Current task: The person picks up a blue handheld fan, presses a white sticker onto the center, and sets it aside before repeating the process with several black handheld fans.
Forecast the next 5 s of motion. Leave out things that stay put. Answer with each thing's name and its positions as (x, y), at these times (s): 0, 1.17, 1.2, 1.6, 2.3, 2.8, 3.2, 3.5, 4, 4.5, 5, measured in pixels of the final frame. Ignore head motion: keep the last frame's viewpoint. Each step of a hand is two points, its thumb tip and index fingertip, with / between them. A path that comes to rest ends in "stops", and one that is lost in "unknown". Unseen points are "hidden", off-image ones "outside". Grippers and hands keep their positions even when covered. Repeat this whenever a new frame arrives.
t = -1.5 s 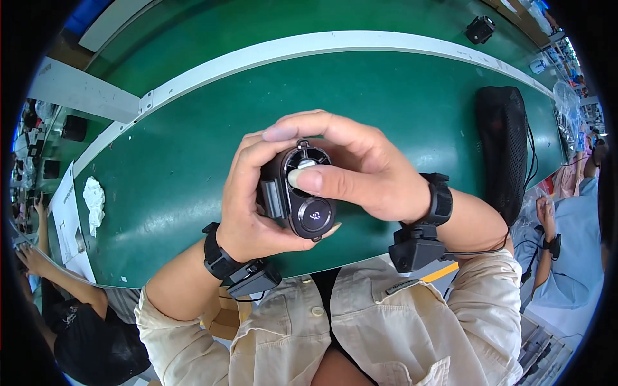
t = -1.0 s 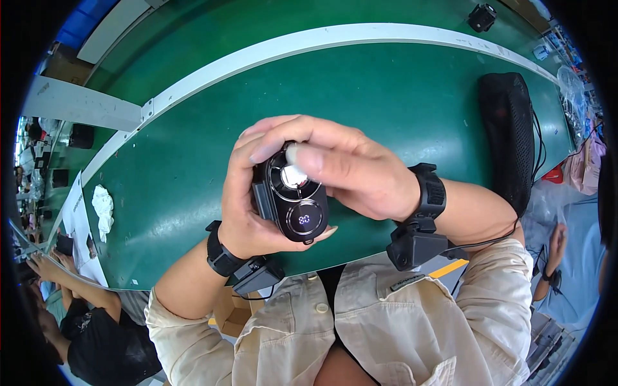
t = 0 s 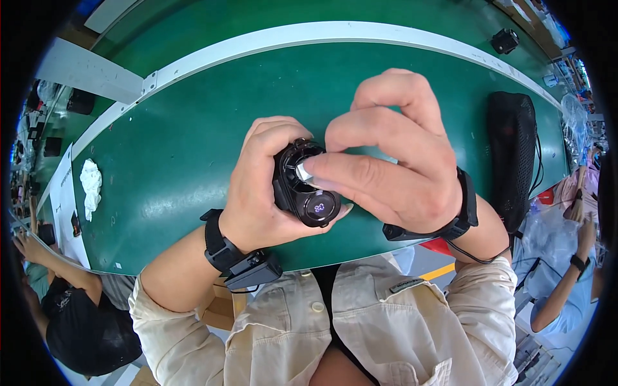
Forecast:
dark handheld fan with lit display: (305, 183) (318, 179) (319, 178) (425, 160) outside (463, 5) stops
black handheld fan: (80, 101) (80, 101) (80, 101) (80, 101) (80, 101) (88, 82) (79, 102) (57, 150) (308, 211) (283, 168) (305, 193)
left hand: (338, 198)/(310, 135) (333, 208)/(307, 129) (329, 206)/(304, 130) (318, 186)/(266, 93) (291, 116)/(228, 62) (105, 72)/(87, 90) (97, 83)/(93, 90) (111, 110)/(96, 115) (323, 196)/(279, 106) (324, 196)/(274, 119) (331, 223)/(302, 142)
right hand: (335, 181)/(324, 161) (310, 164)/(287, 104) (304, 169)/(279, 109) (316, 77)/(289, 57) outside (301, 90)/(289, 89) (299, 93)/(289, 93) (274, 87)/(260, 58) (311, 216)/(259, 127) (333, 141)/(307, 119) (357, 188)/(329, 167)

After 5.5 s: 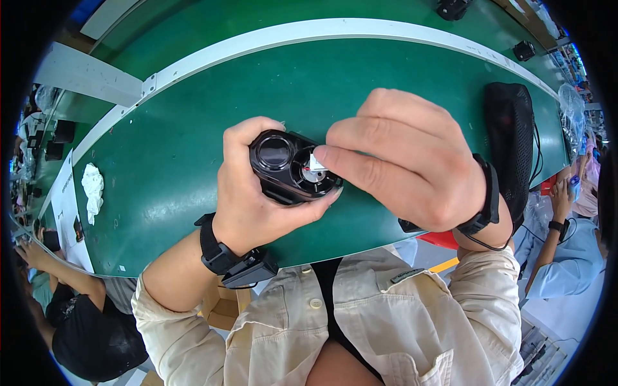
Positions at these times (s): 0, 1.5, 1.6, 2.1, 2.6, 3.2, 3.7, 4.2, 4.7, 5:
black handheld fan: (293, 168) (293, 153) (302, 176) (291, 170) (289, 170) (293, 169) (296, 181) (305, 180) (298, 175) (300, 178)
left hand: (331, 193)/(277, 125) (322, 189)/(263, 112) (324, 194)/(280, 115) (313, 177)/(296, 120) (312, 173)/(287, 122) (307, 178)/(279, 125) (321, 187)/(301, 131) (323, 189)/(311, 135) (320, 185)/(302, 133) (323, 191)/(301, 133)
right hand: (362, 178)/(337, 142) (322, 127)/(280, 103) (327, 143)/(279, 112) (308, 156)/(266, 107) (302, 146)/(264, 110) (305, 143)/(265, 110) (347, 183)/(337, 157) (352, 176)/(345, 150) (349, 166)/(343, 139) (338, 159)/(315, 132)

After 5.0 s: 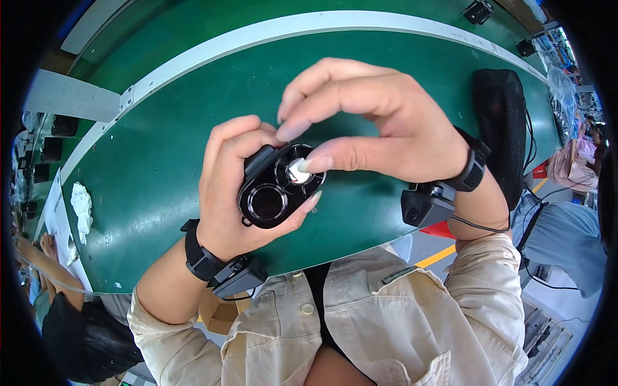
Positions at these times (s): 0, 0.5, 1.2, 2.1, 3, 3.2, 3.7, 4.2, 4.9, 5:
black handheld fan: (280, 185) (280, 190) (286, 191) (268, 195) (272, 143) outside outside stops
black handheld fan: (64, 125) (64, 125) (64, 125) (64, 125) (64, 125) (64, 125) (64, 125) (52, 128) (252, 173) (286, 185)
left hand: (306, 195)/(277, 137) (305, 194)/(279, 139) (309, 195)/(288, 141) (310, 210)/(266, 138) (308, 185)/(228, 103) (302, 167)/(200, 89) (315, 164)/(198, 89) (252, 156)/(176, 124) (281, 194)/(210, 65) (302, 224)/(253, 68)
right hand: (317, 163)/(290, 137) (324, 166)/(296, 137) (338, 191)/(328, 165) (307, 117)/(269, 111) (314, 80)/(269, 63) outside outside (101, 97)/(88, 77) (309, 188)/(204, 134) (328, 204)/(238, 150)

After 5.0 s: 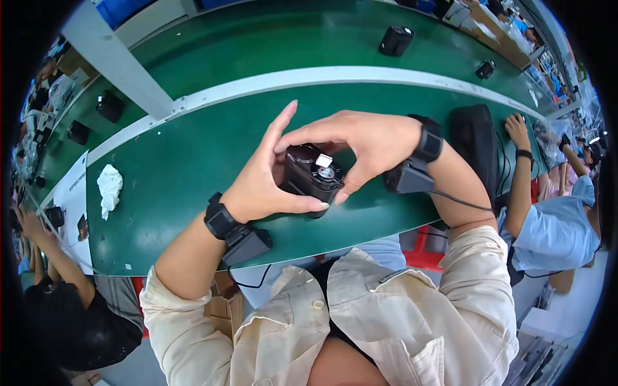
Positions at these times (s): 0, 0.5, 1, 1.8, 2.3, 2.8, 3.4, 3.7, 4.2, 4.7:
black handheld fan: (313, 176) (304, 153) (303, 162) (308, 164) (319, 164) (320, 165) (313, 171) (305, 168) (305, 170) (308, 181)
left hand: (321, 204)/(295, 102) (314, 186)/(286, 116) (314, 185)/(289, 131) (322, 186)/(290, 129) (324, 182)/(302, 131) (319, 171)/(301, 132) (325, 186)/(300, 140) (317, 185)/(295, 140) (325, 195)/(295, 135) (319, 189)/(305, 141)
right hand: (338, 195)/(283, 150) (331, 153)/(321, 137) (319, 152)/(327, 149) (320, 148)/(315, 139) (332, 148)/(323, 139) (328, 156)/(318, 143) (320, 138)/(301, 118) (306, 144)/(279, 133) (309, 147)/(279, 132) (303, 156)/(270, 137)

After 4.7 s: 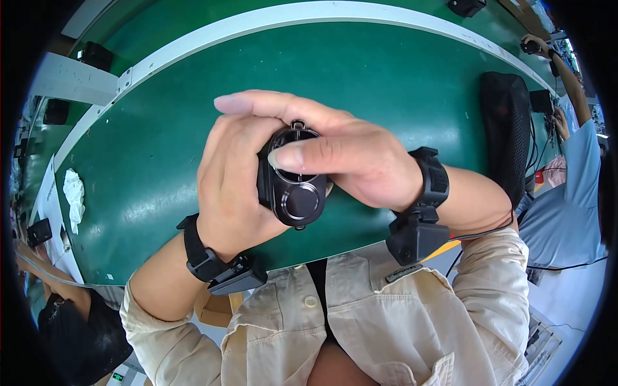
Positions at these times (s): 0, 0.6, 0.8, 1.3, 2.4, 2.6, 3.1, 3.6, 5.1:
black handheld fan: (295, 177) (294, 171) (292, 171) (270, 168) (276, 173) (275, 169) (287, 172) (289, 174) outside
left hand: (312, 176)/(288, 113) (292, 193)/(256, 107) (290, 190)/(254, 106) (281, 172)/(241, 105) (324, 196)/(269, 111) (321, 186)/(267, 106) (323, 190)/(275, 109) (324, 198)/(281, 113) (319, 165)/(247, 77)
right hand: (282, 148)/(233, 108) (262, 141)/(212, 103) (263, 147)/(212, 98) (240, 144)/(206, 103) (319, 131)/(302, 89) (313, 163)/(293, 136) (309, 161)/(285, 111) (283, 149)/(244, 107) outside

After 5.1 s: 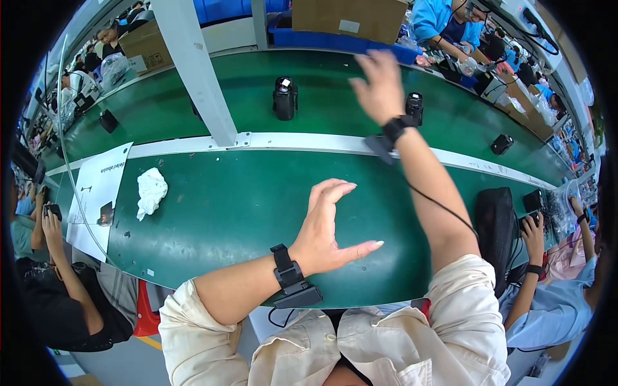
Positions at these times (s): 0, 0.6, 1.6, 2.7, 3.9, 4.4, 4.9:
black handheld fan: (285, 97) (344, 174) (364, 229) (362, 223) (360, 221) (356, 225) (361, 230)
left hand: (370, 244)/(351, 185) (351, 200)/(312, 151) (360, 241)/(355, 207) (362, 234)/(352, 203) (358, 231)/(350, 200) (354, 238)/(344, 206) (357, 247)/(353, 211)
right hand: (354, 83)/(362, 55) (361, 189)/(315, 137) (381, 217)/(380, 215) (375, 202)/(377, 206) (381, 215)/(382, 206) (373, 227)/(374, 213) (391, 235)/(383, 213)

